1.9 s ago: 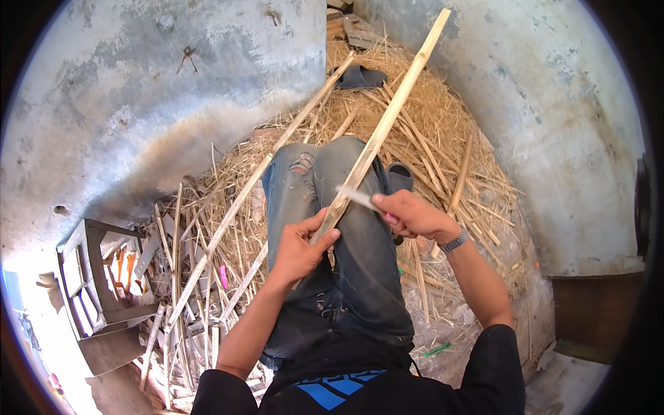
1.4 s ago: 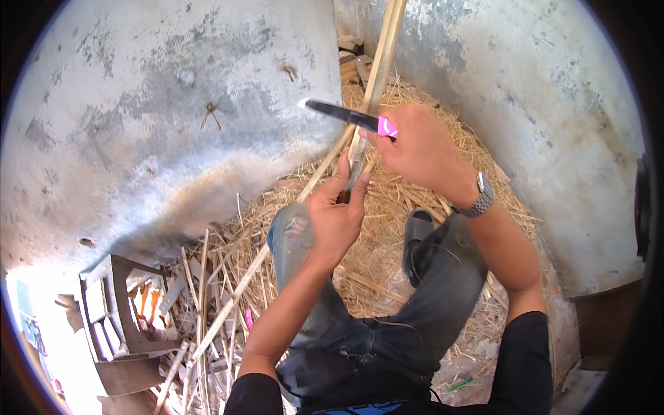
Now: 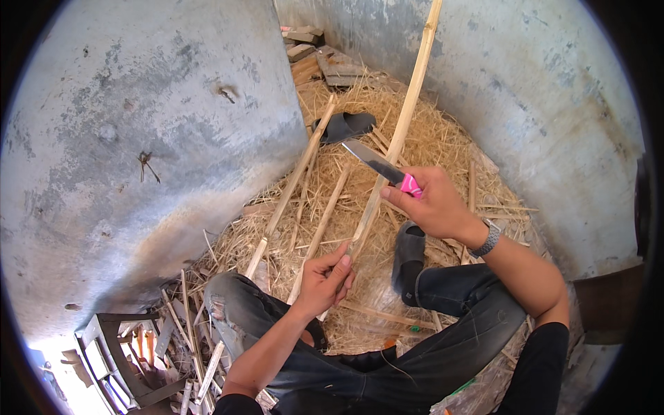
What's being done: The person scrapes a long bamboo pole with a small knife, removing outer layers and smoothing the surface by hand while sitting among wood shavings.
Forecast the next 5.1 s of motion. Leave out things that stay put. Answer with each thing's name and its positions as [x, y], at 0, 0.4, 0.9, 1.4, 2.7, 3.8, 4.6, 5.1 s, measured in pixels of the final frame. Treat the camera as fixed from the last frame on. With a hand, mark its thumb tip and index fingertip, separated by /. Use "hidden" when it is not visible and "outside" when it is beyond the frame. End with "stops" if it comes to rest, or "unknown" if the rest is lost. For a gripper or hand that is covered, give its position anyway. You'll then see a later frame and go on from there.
long bamboo strip: [395, 148] [395, 156] [408, 164] [381, 164] [389, 147] [390, 148] [377, 145] [380, 148]
small knife with pink handle: [390, 172] [413, 128] [428, 124] [360, 213] [386, 193] [378, 207] [368, 245] [375, 215]
left hand: [346, 256]/[358, 248] [341, 260]/[359, 246] [351, 271]/[357, 251] [343, 257]/[351, 237] [352, 258]/[349, 234] [356, 260]/[350, 233] [351, 256]/[348, 235] [351, 256]/[346, 233]
right hand: [385, 193]/[393, 195] [417, 140]/[436, 159] [439, 134]/[445, 152] [369, 217]/[383, 223] [376, 221]/[387, 225] [371, 230]/[380, 231] [376, 266]/[387, 259] [381, 227]/[378, 213]

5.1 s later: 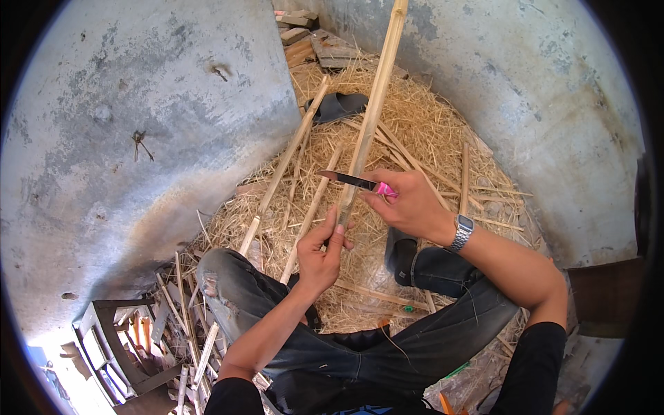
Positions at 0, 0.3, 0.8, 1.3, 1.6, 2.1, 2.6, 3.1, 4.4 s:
long bamboo strip: [370, 121] [375, 121] [376, 121] [359, 119] [354, 111] [409, 121] [418, 106] [430, 197] [355, 256]
small knife with pink handle: [365, 185] [365, 188] [355, 210] [358, 219] [370, 175] [406, 145] [504, 100] [488, 253] [379, 250]
left hand: [342, 229]/[337, 205] [344, 230]/[339, 206] [341, 228]/[340, 208] [332, 222]/[330, 204] [339, 229]/[326, 204] [343, 236]/[331, 217] [340, 236]/[333, 217] [329, 342]/[335, 323] [324, 348]/[336, 340]
right hand: [370, 197]/[368, 183] [368, 196]/[371, 191] [368, 219]/[373, 211] [369, 244]/[370, 233] [361, 207]/[365, 192] [380, 175]/[393, 181] [467, 95]/[448, 112] [495, 263]/[449, 270] [368, 269]/[396, 272]

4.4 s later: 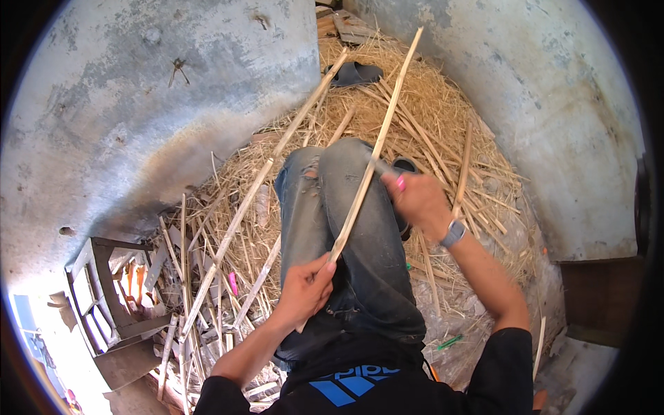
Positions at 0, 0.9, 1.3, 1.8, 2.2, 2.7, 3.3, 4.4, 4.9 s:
long bamboo strip: [369, 171] [393, 164] [382, 171] [371, 196] [368, 179] [364, 177] [377, 198] [379, 170] [383, 164]
small knife with pink handle: [389, 173] [393, 193] [360, 231] [431, 150] [364, 215] [412, 122] [466, 101] [392, 168] [403, 162]
left hand: [332, 262]/[343, 260] [341, 241]/[351, 240] [332, 264]/[337, 255] [296, 311]/[304, 301] [303, 291]/[312, 284] [289, 305]/[301, 297] [275, 323]/[281, 311] [345, 257]/[348, 246] [337, 270]/[334, 258]
right hand: [379, 186]/[403, 201] [398, 204]/[405, 216] [361, 241]/[387, 244] [424, 159]/[435, 178] [370, 224]/[395, 231] [409, 133]/[423, 152] [466, 104]/[469, 134] [388, 182]/[407, 197] [403, 171]/[418, 189]

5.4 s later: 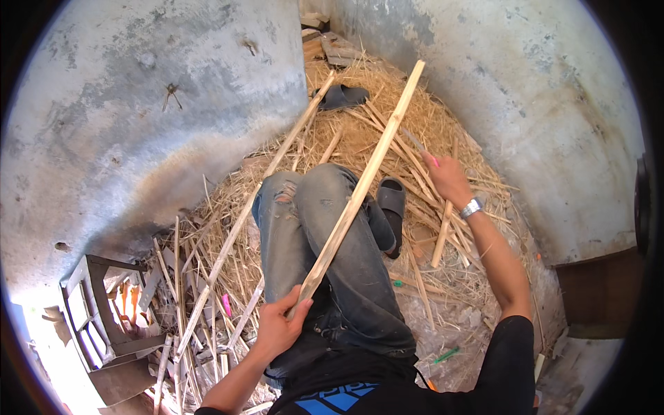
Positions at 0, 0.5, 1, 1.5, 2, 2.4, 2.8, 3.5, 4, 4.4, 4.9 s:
long bamboo strip: [361, 190] [348, 178] [348, 174] [350, 175] [348, 175] [348, 177] [350, 175] stops
small knife with pink handle: [420, 148] [404, 193] [351, 178] [402, 172] [402, 165] [387, 164] [390, 157] [349, 224] [378, 181] [384, 176] [384, 166]
left hand: [307, 301]/[299, 289] [295, 291]/[286, 273] [297, 289]/[287, 269] [299, 288]/[289, 268] [299, 288]/[289, 270] [295, 286]/[285, 270] [293, 284]/[284, 267] [295, 283]/[287, 267] [297, 280]/[287, 262] stops
right hand: [413, 161]/[427, 183] [385, 193]/[392, 206] [350, 195]/[359, 199] [380, 185]/[387, 179] [379, 170]/[386, 175] [398, 176]/[398, 186] [398, 164]/[403, 180] [364, 224]/[375, 237] [390, 184]/[397, 201] [393, 179]/[399, 196] [393, 172]/[399, 192]

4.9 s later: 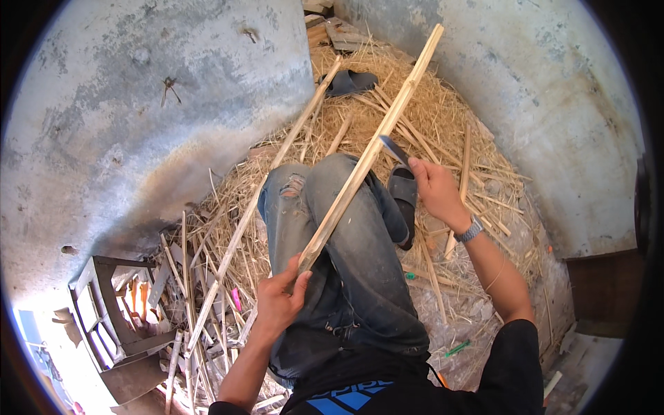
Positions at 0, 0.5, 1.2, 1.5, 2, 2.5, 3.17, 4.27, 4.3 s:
long bamboo strip: [366, 160] [365, 159] [369, 144] stops
small knife with pink handle: [402, 156] [392, 171] [406, 146] [395, 162] [393, 158] [397, 152] [371, 205] [381, 205] [379, 205]
left hand: [307, 275]/[299, 256] [310, 275]/[302, 256] [323, 261]/[313, 241] [321, 262]/[311, 242] [322, 260]/[313, 241] [325, 257]/[314, 238] stops
right hand: [412, 162]/[417, 183] [403, 176]/[408, 194] [416, 157]/[419, 173] [406, 166]/[413, 184] [402, 166]/[407, 185] [406, 162]/[411, 180] [383, 205]/[391, 220] [380, 219]/[390, 227] [375, 221]/[386, 225]

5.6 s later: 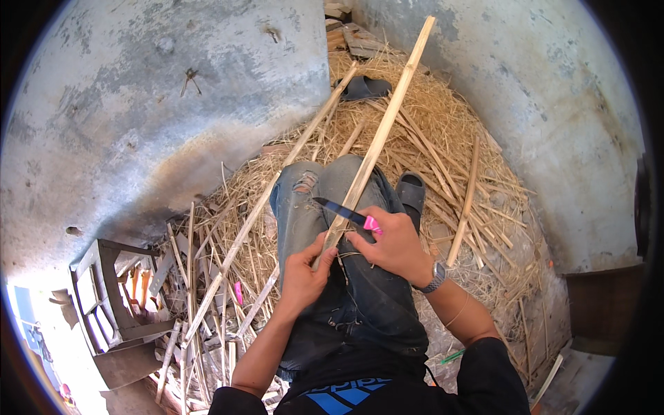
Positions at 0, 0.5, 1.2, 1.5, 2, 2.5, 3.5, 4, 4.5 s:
long bamboo strip: [375, 149] [375, 151] [372, 152] [371, 155] [367, 159] [365, 167] [365, 169] [358, 183] [352, 188]
small knife with pink handle: [355, 218] [438, 160] [425, 171] [398, 229] [425, 195] [394, 202] [349, 238] [372, 183] [378, 168]
left hand: [334, 250]/[327, 236] [335, 248]/[332, 235] [324, 253]/[328, 244] [323, 251]/[329, 244] [317, 257]/[326, 250] [311, 270]/[319, 264] [330, 256]/[343, 250] [316, 271]/[331, 265] [293, 292]/[309, 289]
right hand: [354, 233]/[363, 218] [417, 178]/[425, 173] [405, 192]/[414, 186] [389, 226]/[396, 218] [408, 199]/[414, 205] [396, 218]/[401, 226] [348, 242]/[376, 244] [364, 197]/[393, 208] [375, 179]/[401, 193]

